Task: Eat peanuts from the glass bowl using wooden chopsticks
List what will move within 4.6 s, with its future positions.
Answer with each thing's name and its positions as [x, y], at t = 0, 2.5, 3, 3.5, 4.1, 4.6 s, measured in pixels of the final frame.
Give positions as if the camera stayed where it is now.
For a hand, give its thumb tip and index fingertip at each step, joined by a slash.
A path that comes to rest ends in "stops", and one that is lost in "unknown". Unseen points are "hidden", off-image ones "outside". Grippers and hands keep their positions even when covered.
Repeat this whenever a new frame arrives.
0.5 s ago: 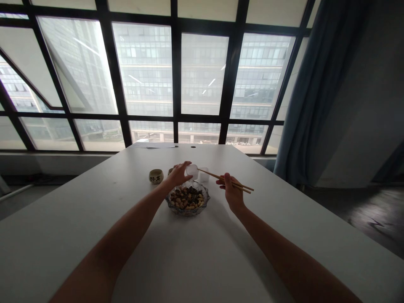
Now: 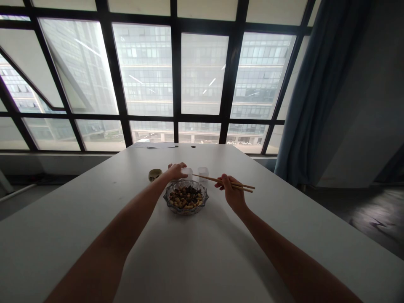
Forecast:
wooden chopsticks: [224, 182] [225, 186] [218, 200] [218, 201] [221, 191] [225, 185]
left hand: [187, 176]/[186, 167] [170, 184]/[170, 194] [170, 184]/[171, 193] unknown
right hand: [223, 174]/[218, 181] [229, 172]/[222, 184] [206, 194]/[214, 203] [208, 194]/[213, 204] [218, 181]/[214, 191] [229, 173]/[220, 183]

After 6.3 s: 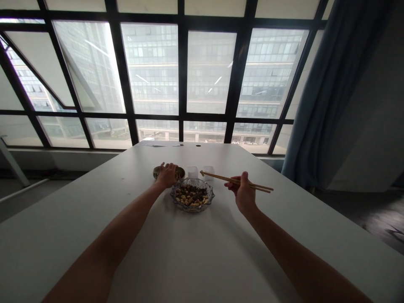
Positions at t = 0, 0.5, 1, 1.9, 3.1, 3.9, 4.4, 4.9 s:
wooden chopsticks: [237, 182] [223, 175] [197, 166] [214, 182] [215, 180] [210, 180] [206, 185] [207, 183]
left hand: [178, 179]/[178, 168] [178, 180]/[177, 168] [177, 180]/[174, 165] [167, 177]/[168, 170] [163, 182]/[159, 174] [166, 184]/[161, 173] stops
right hand: [245, 170]/[233, 179] [228, 163]/[219, 173] [196, 156]/[194, 166] [203, 177]/[209, 187] [205, 178]/[210, 186] [202, 175]/[206, 185] [197, 181]/[202, 191] [198, 180]/[203, 191]

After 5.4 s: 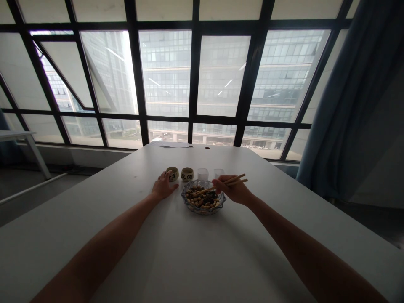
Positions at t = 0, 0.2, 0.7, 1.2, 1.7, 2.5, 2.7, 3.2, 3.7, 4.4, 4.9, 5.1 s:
wooden chopsticks: [221, 186] [229, 176] [240, 174] [237, 175] [235, 176] [237, 176] [239, 176] [235, 175] [191, 170] [226, 172] [231, 173] [232, 171]
left hand: [177, 185]/[171, 171] [176, 185]/[171, 171] [177, 185]/[172, 171] [176, 185]/[172, 171] [176, 185]/[172, 172] [175, 184]/[173, 181] [175, 184]/[173, 174] [175, 183]/[173, 169] [176, 182]/[172, 169] [174, 180]/[168, 170] [170, 180]/[169, 177] [171, 180]/[171, 177]
right hand: [212, 181]/[217, 192] [227, 168]/[225, 177] [239, 163]/[238, 171] [234, 164]/[234, 173] [232, 166]/[232, 176] [229, 170]/[232, 180] [229, 170]/[233, 180] [226, 169]/[227, 179] [184, 164]/[189, 174] [218, 164]/[221, 174] [222, 168]/[229, 177] [220, 165]/[228, 174]

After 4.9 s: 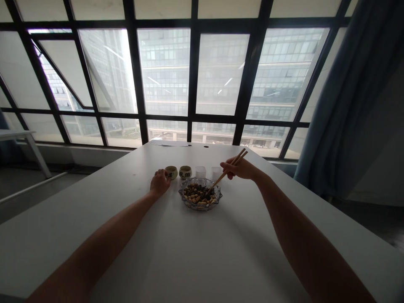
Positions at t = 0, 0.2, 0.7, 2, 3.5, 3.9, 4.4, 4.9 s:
wooden chopsticks: [227, 171] [228, 168] [219, 168] [219, 168] [229, 162] [225, 167] [222, 165] [222, 164]
left hand: [169, 178]/[168, 175] [169, 178]/[169, 175] [171, 180]/[171, 177] [173, 182]/[173, 184] [171, 180]/[169, 170] [173, 181]/[171, 172] [175, 181]/[170, 174] [174, 183]/[171, 179]
right hand: [218, 166]/[225, 174] [217, 163]/[225, 171] [211, 161]/[218, 169] [213, 164]/[216, 170] [231, 152]/[231, 160] [220, 159]/[223, 166] [221, 159]/[221, 165] [216, 159]/[218, 165]

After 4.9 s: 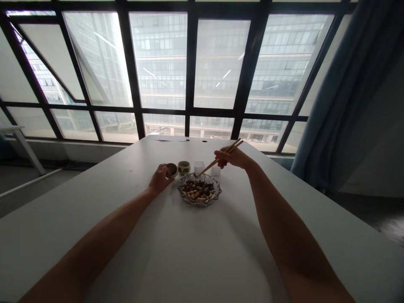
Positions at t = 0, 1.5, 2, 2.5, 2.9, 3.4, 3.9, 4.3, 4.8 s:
wooden chopsticks: [220, 158] [225, 160] [225, 158] [229, 152] [228, 156] [229, 159] [231, 153] [235, 152] [229, 150]
left hand: [172, 178]/[169, 175] [184, 169]/[184, 161] [188, 172]/[186, 159] [185, 173]/[188, 162] [188, 172]/[185, 160] [195, 169]/[193, 159] [199, 170]/[202, 156] [199, 168]/[202, 152] [200, 169]/[200, 155]
right hand: [215, 153]/[217, 160] [219, 154]/[222, 161] [221, 151]/[223, 159] [232, 141]/[229, 150] [227, 147]/[226, 155] [223, 153]/[226, 161] [229, 146]/[229, 154] [234, 143]/[233, 151] [228, 140]/[226, 151]

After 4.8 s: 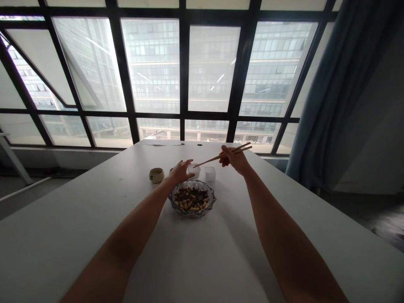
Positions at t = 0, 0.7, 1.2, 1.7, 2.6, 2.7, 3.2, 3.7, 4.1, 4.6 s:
wooden chopsticks: [222, 156] [205, 173] [203, 171] [203, 171] [223, 161] [223, 161] [222, 162] [219, 165] [218, 166] [214, 169]
left hand: [193, 175]/[193, 161] [181, 171]/[175, 176] [173, 184]/[165, 195] [172, 184]/[164, 196] [173, 185]/[165, 197] stops
right hand: [221, 146]/[220, 156] [194, 175]/[202, 178] [192, 172]/[200, 175] [193, 171]/[201, 175] [222, 151]/[224, 158] [222, 151]/[224, 158] [218, 153]/[221, 160] [214, 157]/[217, 164] [212, 160]/[216, 167] [205, 168]/[211, 172]

